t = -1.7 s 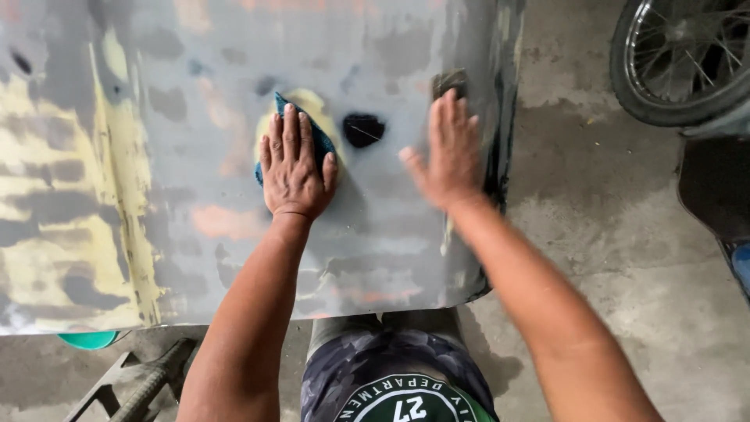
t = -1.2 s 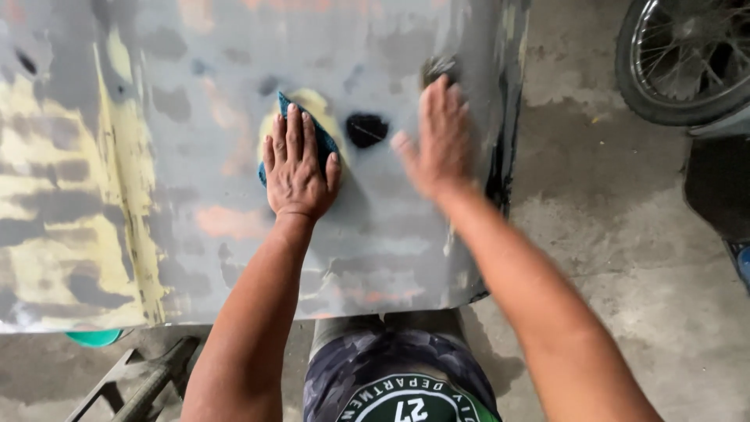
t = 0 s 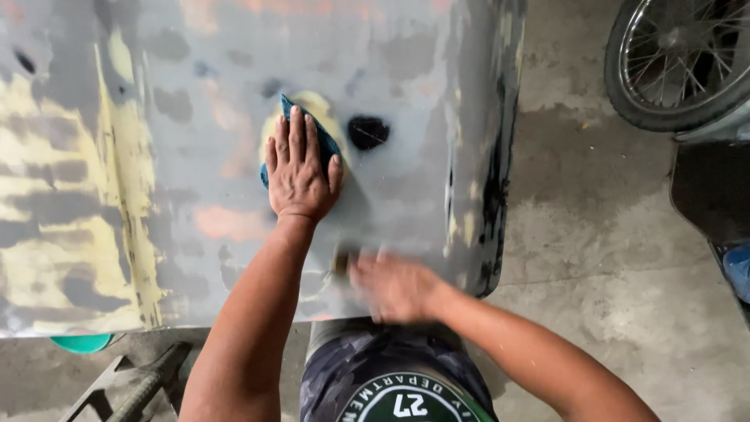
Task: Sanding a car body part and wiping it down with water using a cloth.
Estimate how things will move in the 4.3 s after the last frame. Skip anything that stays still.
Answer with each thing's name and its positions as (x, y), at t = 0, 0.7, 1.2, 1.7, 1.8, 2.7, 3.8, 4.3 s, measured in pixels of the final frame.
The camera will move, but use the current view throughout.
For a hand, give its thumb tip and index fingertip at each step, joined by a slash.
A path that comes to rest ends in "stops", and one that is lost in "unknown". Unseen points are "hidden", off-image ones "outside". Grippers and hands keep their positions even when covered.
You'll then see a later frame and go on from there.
blue cloth: (300, 145) (303, 146) (315, 111) (392, 249) (329, 235) (264, 257) (230, 284) (262, 251)
dark sandpaper block: (350, 264) (382, 185) (434, 213) (502, 189) (502, 190) (491, 204) (386, 273) (359, 244)
left hand: (335, 159)/(306, 116) (337, 160)/(309, 117) (355, 125)/(327, 82) (419, 282)/(422, 239) (336, 261)/(340, 217) (283, 277)/(266, 233) (227, 310)/(229, 277) (254, 268)/(241, 237)
right hand: (374, 287)/(364, 244) (395, 233)/(381, 201) (430, 253)/(429, 220) (482, 214)/(499, 186) (481, 216)/(499, 188) (456, 233)/(484, 204) (393, 305)/(379, 282) (377, 260)/(379, 232)

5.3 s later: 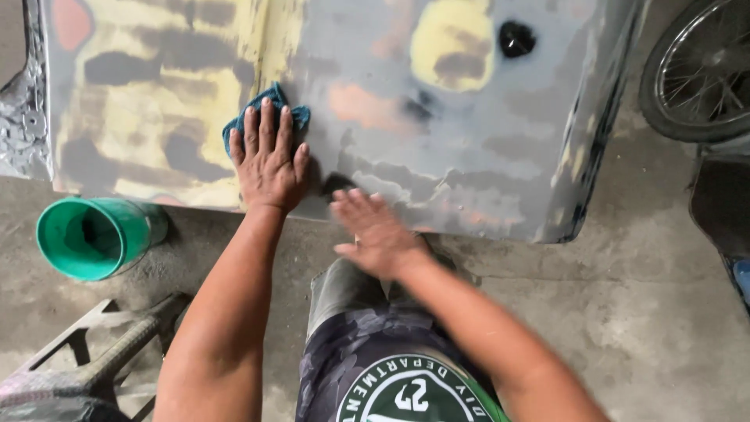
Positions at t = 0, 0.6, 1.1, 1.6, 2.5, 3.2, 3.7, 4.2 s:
blue cloth: (266, 121) (265, 119) (268, 123) (278, 128) (254, 91) (260, 87) (260, 89) (327, 76)
dark sandpaper block: (341, 190) (370, 184) (337, 198) (359, 176) (449, 106) (386, 97) (340, 91) (468, 84)
left hand: (303, 147)/(285, 108) (303, 148)/(281, 105) (305, 151)/(283, 111) (315, 162)/(300, 116) (294, 121)/(280, 77) (293, 121)/(283, 80) (293, 122)/(284, 82) (364, 113)/(342, 65)
right hand: (341, 247)/(337, 203) (373, 238)/(375, 195) (335, 253)/(341, 207) (334, 238)/(355, 192) (410, 142)/(445, 110) (325, 188)/(322, 143) (330, 155)/(343, 105) (454, 120)/(465, 90)

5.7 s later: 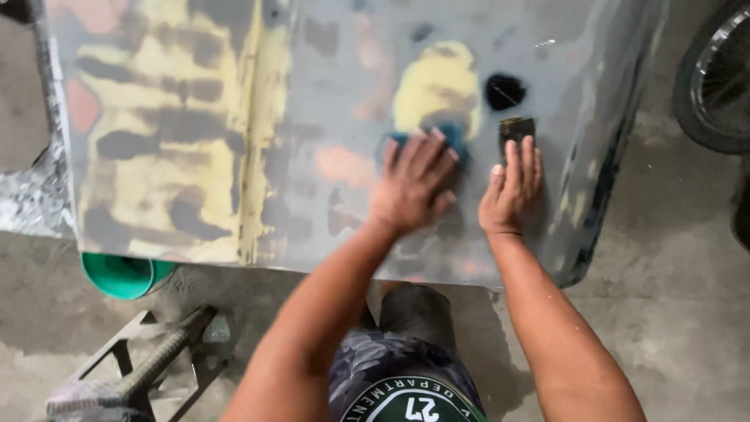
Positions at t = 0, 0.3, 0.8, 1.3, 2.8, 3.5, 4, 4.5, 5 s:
blue cloth: (424, 148) (336, 204) (272, 250) (187, 309) hidden (120, 279) (103, 288) (80, 299) (33, 292)
dark sandpaper block: (517, 137) (505, 139) (394, 180) (196, 247) (83, 301) (119, 300) (103, 304) (97, 300) (1, 314)
left hand: (452, 198)/(453, 151) (353, 240)/(354, 202) (276, 273)/(277, 245) (172, 303)/(165, 289) (80, 302)/(83, 300) (117, 300)/(121, 299) (100, 306)/(105, 304) (103, 304)/(100, 300) (1, 319)/(6, 311)
right hand: (500, 167)/(511, 141) (491, 169)/(499, 144) (404, 215)/(393, 187) (208, 249)/(189, 235) (80, 274)/(77, 265) (122, 274)/(117, 277) (142, 259)/(141, 260) (75, 290)/(73, 287) (10, 288)/(29, 292)

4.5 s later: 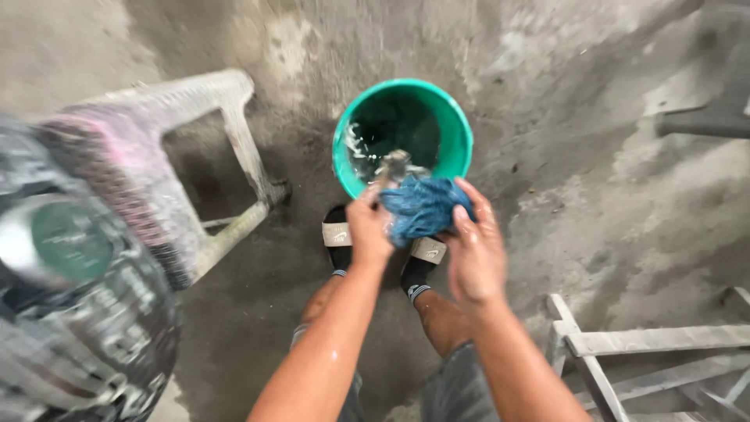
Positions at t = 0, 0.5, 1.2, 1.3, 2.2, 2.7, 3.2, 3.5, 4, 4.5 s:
blue cloth: (422, 207) (593, 413) outside outside outside outside outside outside outside outside
dark sandpaper block: (389, 173) outside outside outside outside outside outside outside outside outside
left hand: (385, 196)/(387, 176) outside outside outside outside outside outside outside outside outside
right hand: (451, 214)/(449, 187) (629, 367)/(580, 368) outside unknown

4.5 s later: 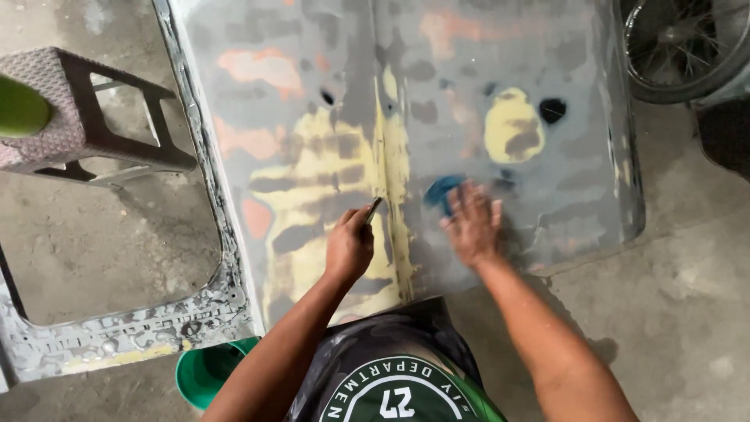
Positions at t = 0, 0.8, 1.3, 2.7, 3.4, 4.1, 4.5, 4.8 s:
blue cloth: (451, 196) (494, 74) (484, 61) (395, 149) (367, 136) (385, 154) (485, 178) (393, 163)
dark sandpaper block: (371, 212) (406, 180) (417, 200) (456, 180) (492, 145) (487, 169) (557, 97) (476, 186)
left hand: (367, 226)/(371, 207) (444, 214)/(415, 179) (443, 236)/(423, 201) (414, 181)/(395, 145) (373, 162)/(373, 138) (415, 166)/(398, 148) (492, 214)/(490, 189) (422, 179)/(396, 164)
right hand: (444, 223)/(454, 190) (466, 112)/(486, 80) (473, 92)/(484, 64) (456, 216)/(450, 184) (492, 175)/(490, 148) (503, 205)/(492, 171) (532, 135)/(543, 103) (502, 220)/(483, 186)

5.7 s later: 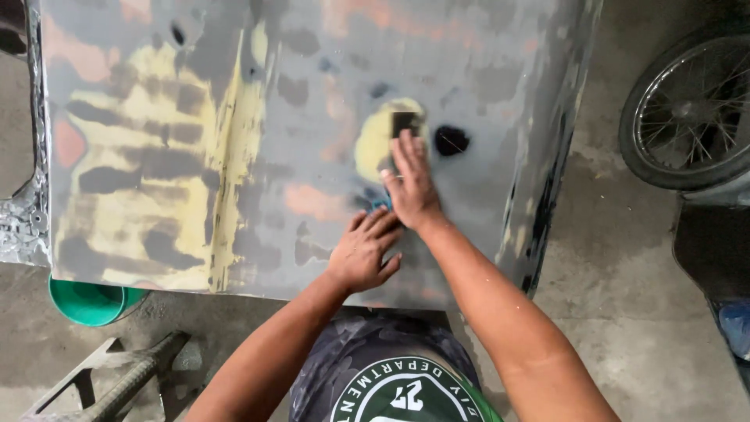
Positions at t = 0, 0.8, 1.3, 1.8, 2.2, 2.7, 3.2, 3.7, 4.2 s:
blue cloth: (377, 206) (467, 127) (442, 73) (442, 73) (441, 72) (443, 77) (402, 84) (404, 81) (409, 81)
dark sandpaper block: (405, 129) (354, 174) (396, 141) (365, 79) (362, 85) (281, 44) (286, 58) (360, 94) (328, 46)
left hand: (393, 253)/(395, 218) (379, 218)/(364, 180) (389, 182)/(378, 132) (370, 130)/(367, 81) (369, 141)/(368, 92) (349, 93)/(315, 51) (332, 103)/(295, 65) (373, 164)/(369, 111) (340, 97)/(335, 53)
right hand: (391, 170)/(408, 137) (477, 120)/(492, 101) (421, 85)/(453, 53) (422, 82)/(455, 52) (418, 81)/(455, 50) (415, 93)/(437, 59) (370, 116)/(390, 66) (375, 103)/(395, 61) (382, 95)/(407, 62)

